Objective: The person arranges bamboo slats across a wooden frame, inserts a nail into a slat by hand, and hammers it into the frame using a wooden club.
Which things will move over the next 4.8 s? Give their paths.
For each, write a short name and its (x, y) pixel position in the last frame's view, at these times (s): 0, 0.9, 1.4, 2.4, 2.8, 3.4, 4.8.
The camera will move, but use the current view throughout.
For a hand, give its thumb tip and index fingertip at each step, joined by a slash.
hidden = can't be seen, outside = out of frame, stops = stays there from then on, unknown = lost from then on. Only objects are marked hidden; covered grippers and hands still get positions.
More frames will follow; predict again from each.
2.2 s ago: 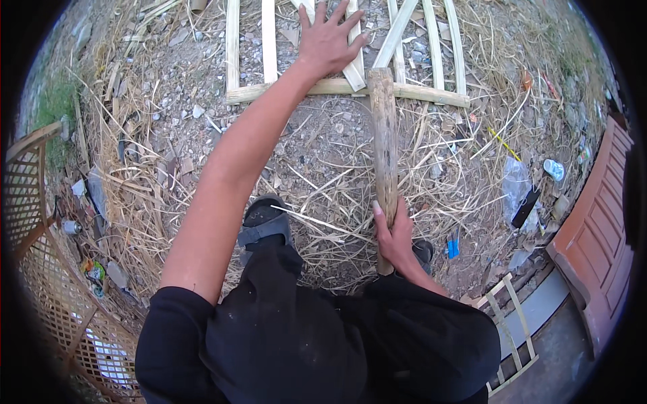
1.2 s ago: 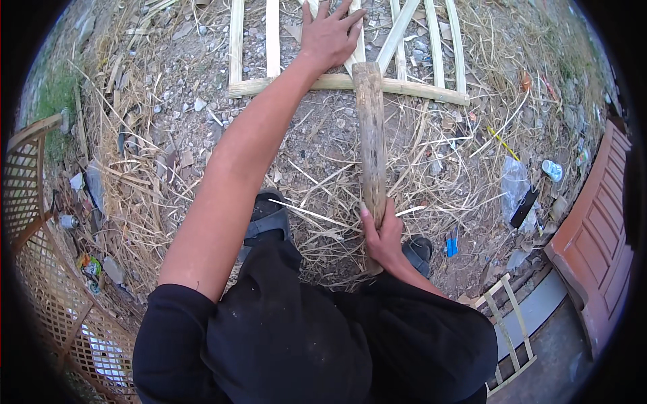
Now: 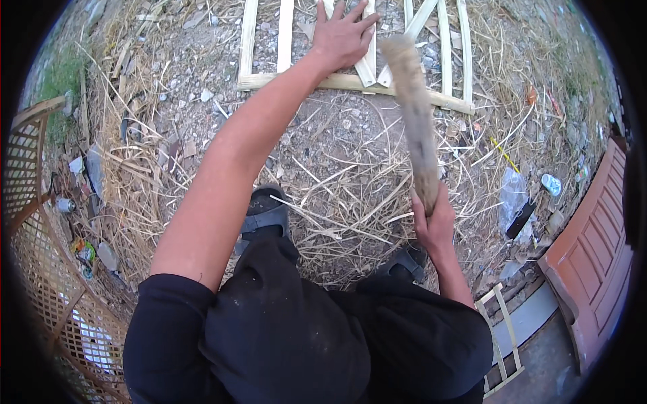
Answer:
wooden club: (421, 136) (466, 131) (405, 168) (400, 162) (400, 159) (403, 147) (411, 146)
bamboo slat frame with diagonal braces: (366, 36) (369, 33) (367, 33) (364, 50) (366, 51) (369, 39) hidden
right hand: (414, 196)/(430, 180) (424, 203)/(440, 189) (416, 218)/(430, 203) (399, 206)/(413, 201) (400, 212)/(411, 207) (408, 200)/(424, 190) (417, 197)/(430, 187)

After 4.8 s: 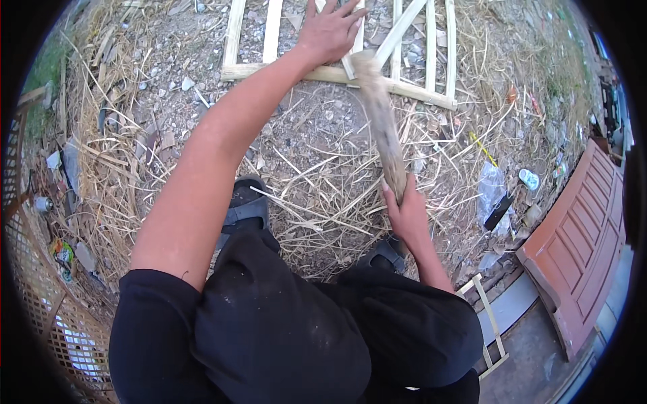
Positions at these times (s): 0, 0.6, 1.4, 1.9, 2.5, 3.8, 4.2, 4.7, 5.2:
wooden club: (385, 136) (484, 135) (387, 140) (411, 110) (381, 137) (367, 158) (379, 142) (409, 125) (428, 132)
bamboo slat frame with diagonal braces: hidden (352, 30) (357, 29) (338, 32) (350, 29) (348, 30) (350, 31) (345, 27) (347, 25)
right hand: (392, 186)/(405, 176) (403, 184)/(415, 176) (392, 189)/(405, 182) (390, 170)/(404, 170) (384, 187)/(396, 185) (371, 205)/(386, 196) (377, 186)/(396, 183) (405, 179)/(420, 180) (413, 179)/(421, 178)

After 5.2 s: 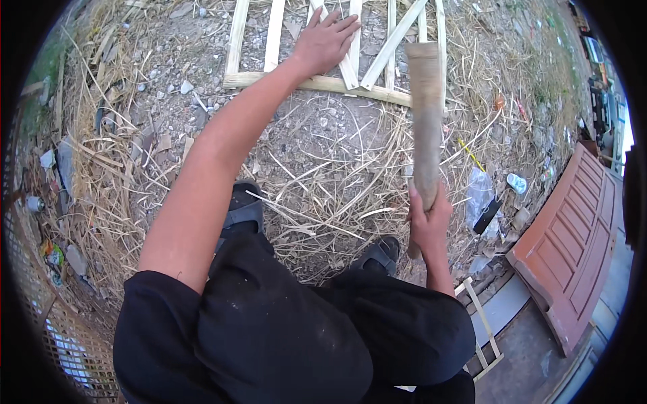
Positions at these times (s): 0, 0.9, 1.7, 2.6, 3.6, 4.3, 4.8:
wooden club: (427, 141) (382, 167) (419, 130) (401, 153) (421, 137) (440, 223) (423, 230)
bamboo slat frame with diagonal braces: (352, 36) (353, 46) (358, 42) (359, 41) (354, 27) (347, 18) (379, 31)
left hand: (349, 38)/(358, 22) (352, 44)/(359, 24) (352, 45)/(362, 26) (355, 41)/(368, 23) (349, 44)/(361, 24) (252, 8)/(234, 7) outside
right hand: (412, 186)/(418, 185) (384, 205)/(392, 204) (407, 180)/(422, 178) (393, 197)/(407, 192) (396, 199)/(405, 197) (420, 247)/(426, 252) (434, 187)/(461, 166)

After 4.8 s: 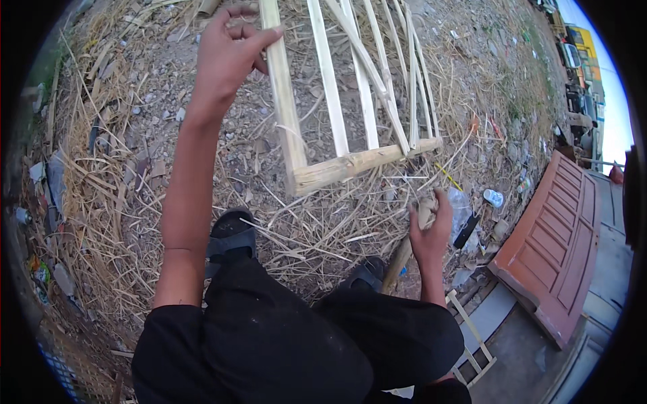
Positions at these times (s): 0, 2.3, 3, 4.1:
bamboo slat frame with diagonal braces: (364, 71) (518, 170) (395, 107) (350, 91)
left hand: (279, 32)/(264, 22) (549, 26)/(541, 7) (344, 10)/outside (264, 95)/(259, 106)
right hand: (413, 210)/(438, 190) (461, 148)/(479, 146) (420, 161)/(438, 146) (369, 147)/(373, 131)

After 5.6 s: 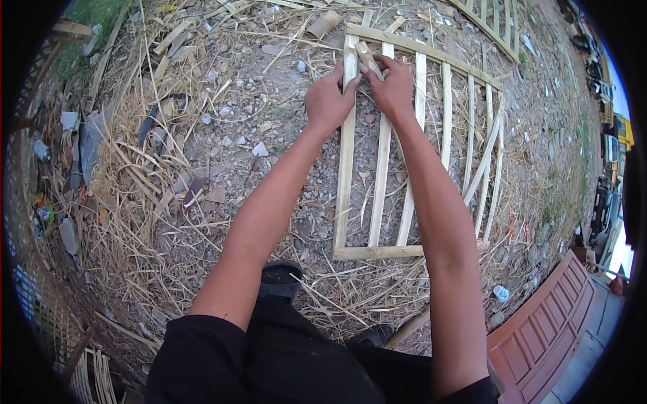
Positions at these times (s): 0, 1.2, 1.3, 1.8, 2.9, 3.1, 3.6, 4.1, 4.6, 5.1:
bamboo slat frame with diagonal braces: (417, 146) (419, 154) (419, 153) (414, 155) (427, 147) (426, 155) (425, 157) (424, 158) (477, 141) (589, 83)
left hand: (358, 81)/(340, 62) (362, 62)/(348, 79) (362, 63)/(347, 80) (355, 60)/(339, 69) (375, 25)/(369, 28) (361, 36)/(362, 42) (340, 25)/(368, 50) (336, 28)/(361, 49) unknown
right hand: (364, 68)/(378, 57) (356, 78)/(363, 68) (357, 79)/(364, 68) (443, 215)/(448, 199) (434, 323)/(447, 311) (430, 321)/(443, 310) (418, 324)/(428, 313) (411, 324)/(418, 315) stops

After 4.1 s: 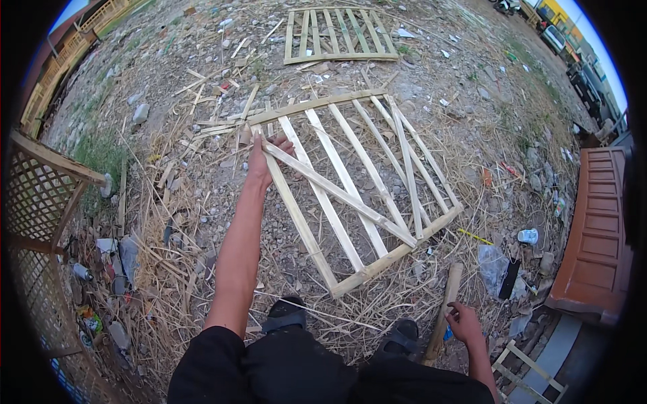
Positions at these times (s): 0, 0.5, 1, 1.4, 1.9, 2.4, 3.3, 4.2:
bamboo slat frame with diagonal braces: (356, 179) (366, 138) (300, 54) (370, 142) (348, 197) (354, 187) (363, 187) (381, 186)
left hand: (248, 135)/(271, 137) (262, 19)/(284, 31) unknown
right hand: (446, 316)/(449, 305) (444, 312)/(447, 303) (442, 314)/(444, 307) (439, 308)/(442, 300) (422, 278)/(411, 281) (413, 284)/(408, 285) (417, 278)/(414, 281) (451, 258)/(445, 260)

